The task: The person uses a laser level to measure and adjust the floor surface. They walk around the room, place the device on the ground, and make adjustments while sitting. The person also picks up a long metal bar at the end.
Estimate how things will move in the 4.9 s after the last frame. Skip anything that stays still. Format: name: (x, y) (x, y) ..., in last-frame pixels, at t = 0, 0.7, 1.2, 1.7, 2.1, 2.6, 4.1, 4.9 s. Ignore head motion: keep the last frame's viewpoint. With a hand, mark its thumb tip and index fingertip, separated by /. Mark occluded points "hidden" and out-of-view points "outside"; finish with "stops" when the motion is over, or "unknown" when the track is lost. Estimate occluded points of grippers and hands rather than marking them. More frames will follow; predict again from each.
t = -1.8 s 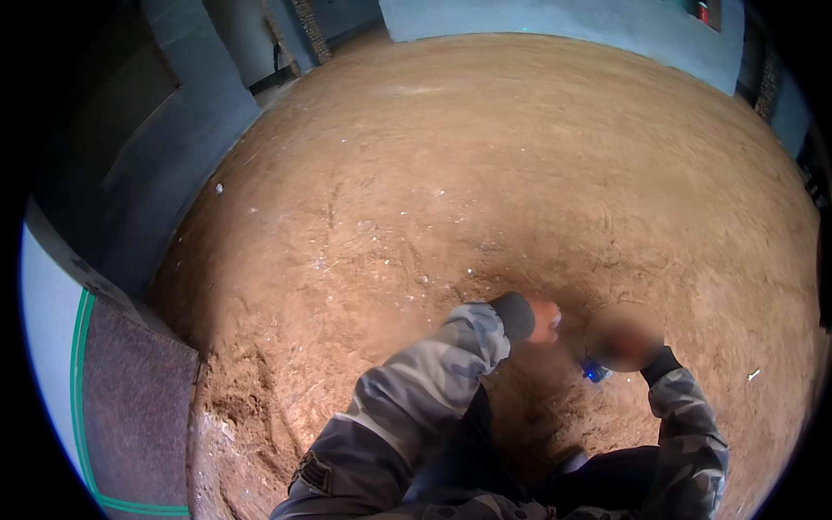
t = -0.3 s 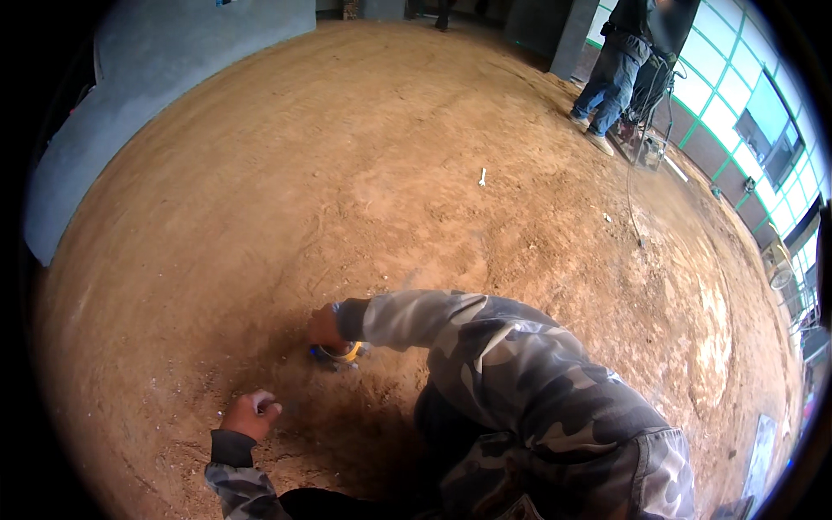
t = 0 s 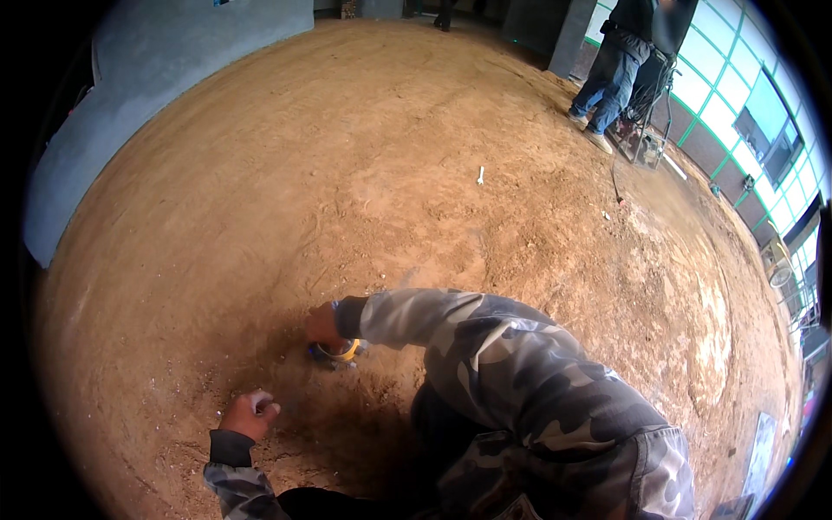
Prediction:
yellow and black laser level: (335, 347) (330, 351) (347, 332) (344, 332) (348, 326) (346, 327) (344, 335) (338, 342)
left hand: (275, 410)/(269, 402) (278, 406)/(269, 397) (294, 394)/(284, 389) (288, 386)/(275, 374) (288, 385)/(276, 372) (293, 380)/(282, 369) (272, 414)/(269, 413) (283, 412)/(274, 412)
right hand: (337, 348)/(325, 339) (330, 348)/(318, 345) (337, 327)/(322, 307) (354, 327)/(324, 317) (335, 322)/(332, 300) (343, 331)/(319, 312) (347, 279)/(348, 274) (376, 351)/(373, 338)

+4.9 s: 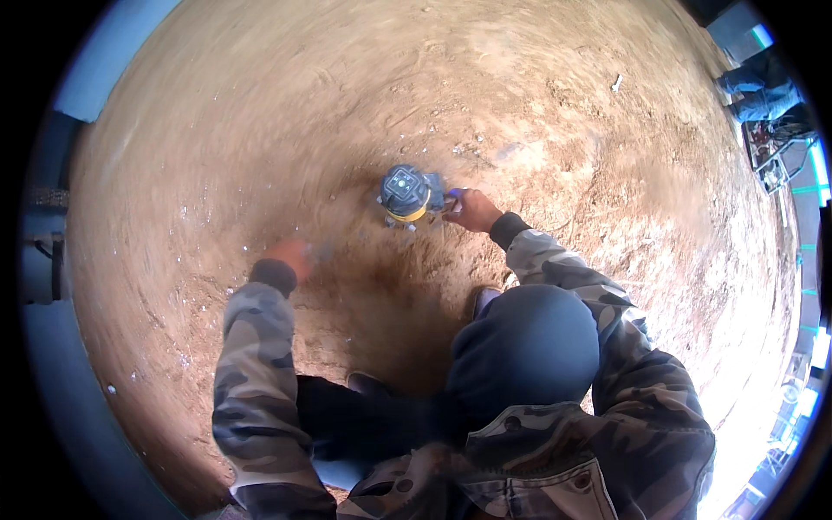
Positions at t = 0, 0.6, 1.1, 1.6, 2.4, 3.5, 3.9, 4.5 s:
left hand: (316, 259)/(306, 256) (396, 235)/(386, 232) (396, 231)/(386, 228) (396, 231)/(385, 227) (403, 229)/(390, 222) (405, 228)/(393, 218) (390, 237)/(383, 231) (430, 343)/(425, 339)
right hand: (446, 218)/(447, 203) (435, 217)/(443, 202) (429, 221)/(441, 200) (430, 223)/(440, 201) (433, 221)/(437, 204) (463, 221)/(468, 204) (450, 198)/(449, 164) (424, 207)/(387, 174)

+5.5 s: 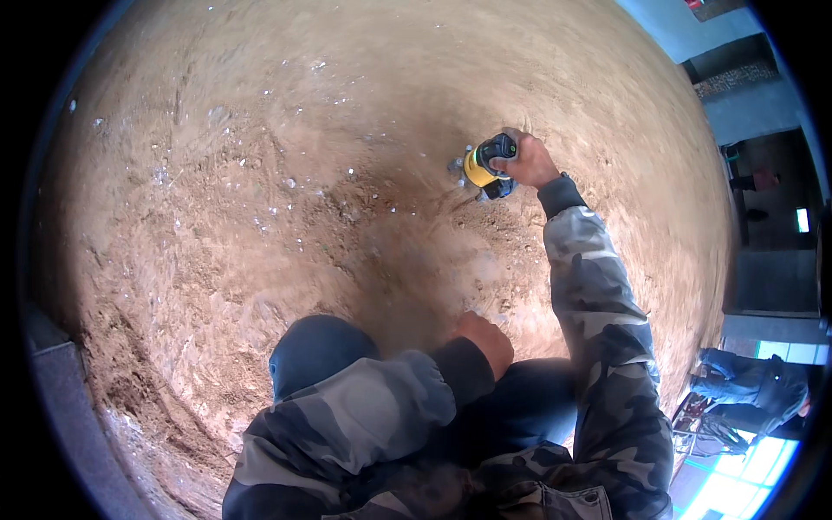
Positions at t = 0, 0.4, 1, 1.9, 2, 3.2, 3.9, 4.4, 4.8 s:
yellow and black laser level: (489, 165) (483, 162) (480, 165) (479, 170) (479, 170) (479, 170) (477, 169) (477, 177) (480, 179)
left hand: (493, 357)/(487, 358) (499, 333)/(492, 337) (479, 305)/(478, 302) (401, 231)/(392, 221) (395, 230)/(383, 220) unknown
right hand: (497, 164)/(507, 134) (488, 159)/(501, 130) (484, 163)/(498, 135) (476, 124)/(482, 95) (472, 117)/(475, 91) (544, 142)/(543, 128) (495, 182)/(503, 139) (489, 185)/(497, 144) (493, 186)/(498, 144)

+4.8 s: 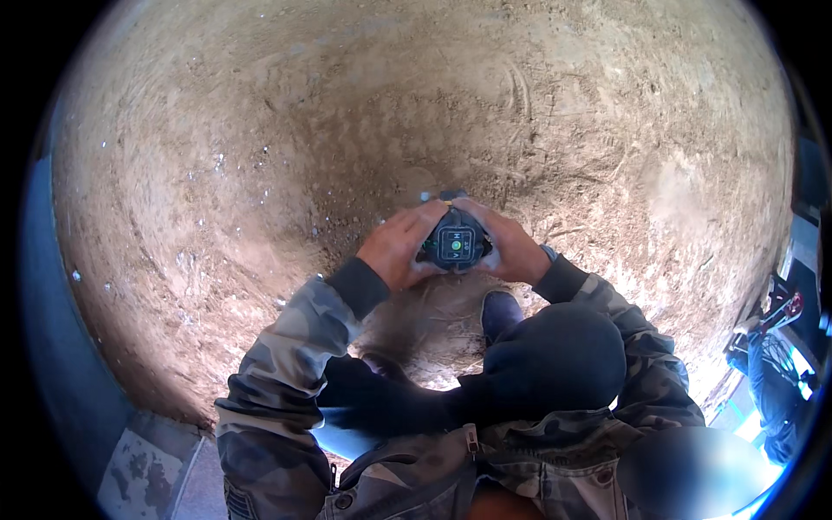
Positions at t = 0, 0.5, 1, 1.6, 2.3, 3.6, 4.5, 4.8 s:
yellow and black laser level: (455, 240) (457, 232) (455, 220) (455, 231) (450, 225) (448, 233) (456, 221) (455, 222)
left hand: (436, 267)/(446, 209) (440, 267)/(445, 208) (441, 265)/(439, 198) (442, 264)/(445, 205) (424, 258)/(422, 203) (430, 293)/(411, 275) (432, 231)/(433, 224) (431, 232)/(436, 226)
right hand: (467, 269)/(460, 201) (464, 273)/(458, 203) (461, 267)/(456, 193) (459, 271)/(454, 214) (463, 268)/(457, 203) (484, 235)/(489, 169) (460, 265)/(468, 198) (459, 265)/(467, 204)

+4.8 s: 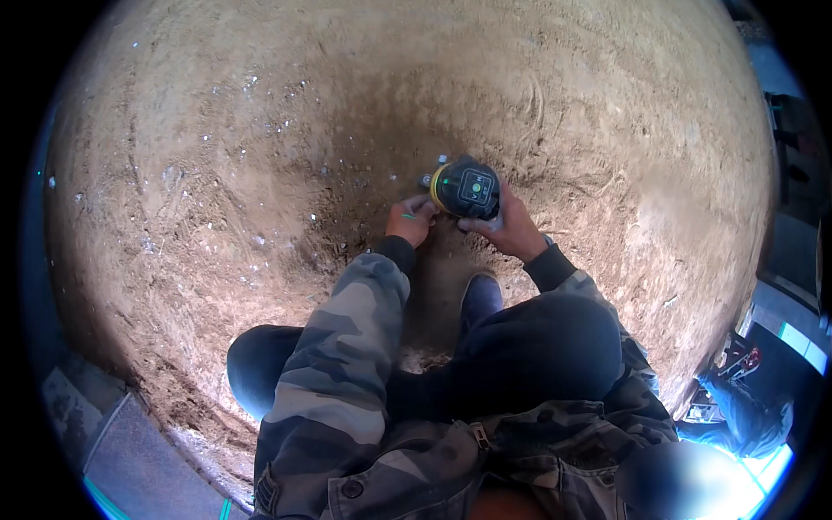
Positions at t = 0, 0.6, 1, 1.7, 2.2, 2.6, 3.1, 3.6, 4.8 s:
yellow and black laser level: (464, 190) (465, 187) (452, 203) (450, 201) (448, 210) (456, 202) (446, 220) (456, 204) (438, 246)
left hand: (431, 204)/(435, 202) (430, 202)/(433, 200) (386, 139)/(381, 141) (335, 113)/(343, 109) (366, 130)/(366, 133) (379, 126)/(378, 129) (410, 129)/(398, 130) (425, 139)/(411, 134) (445, 201)/(421, 187)
right hand: (464, 225)/(481, 172) (465, 223)/(482, 170) (474, 215)/(453, 164) (457, 190)/(474, 145) (469, 205)/(445, 165) (453, 177)/(482, 149) (486, 205)/(451, 173) (474, 166)/(488, 128) (537, 158)/(532, 159)

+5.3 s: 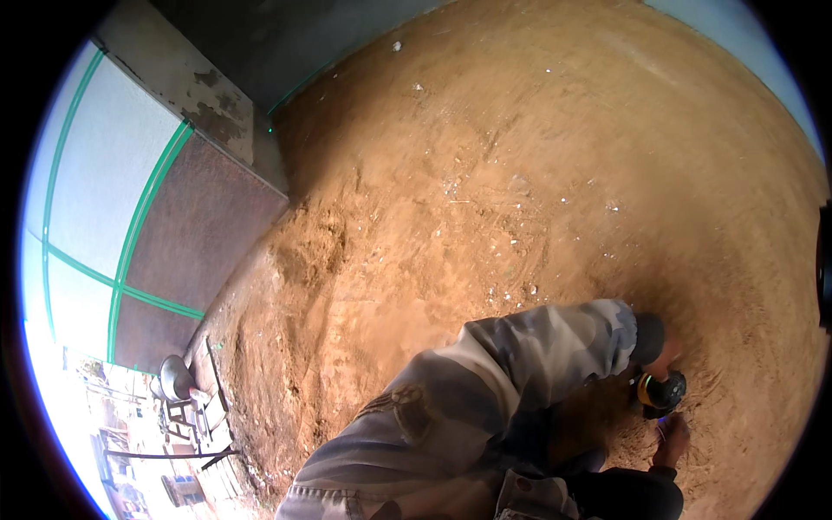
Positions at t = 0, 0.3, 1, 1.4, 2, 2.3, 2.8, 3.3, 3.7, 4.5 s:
left hand: (659, 379)/(654, 365) (657, 378)/(651, 366) (656, 378)/(651, 365) (654, 380)/(650, 366) (651, 374)/(646, 362) (650, 376)/(646, 366) (648, 366)/(644, 356) (633, 355)/(631, 345) (644, 368)/(640, 362) (644, 370)/(639, 366)
right hand: (683, 412)/(673, 414) (676, 409)/(668, 414) (685, 413)/(680, 414) (653, 411)/(672, 377) (658, 389)/(686, 379) (684, 385)/(700, 380) (709, 348)/(722, 331) (602, 392)/(616, 370) stops

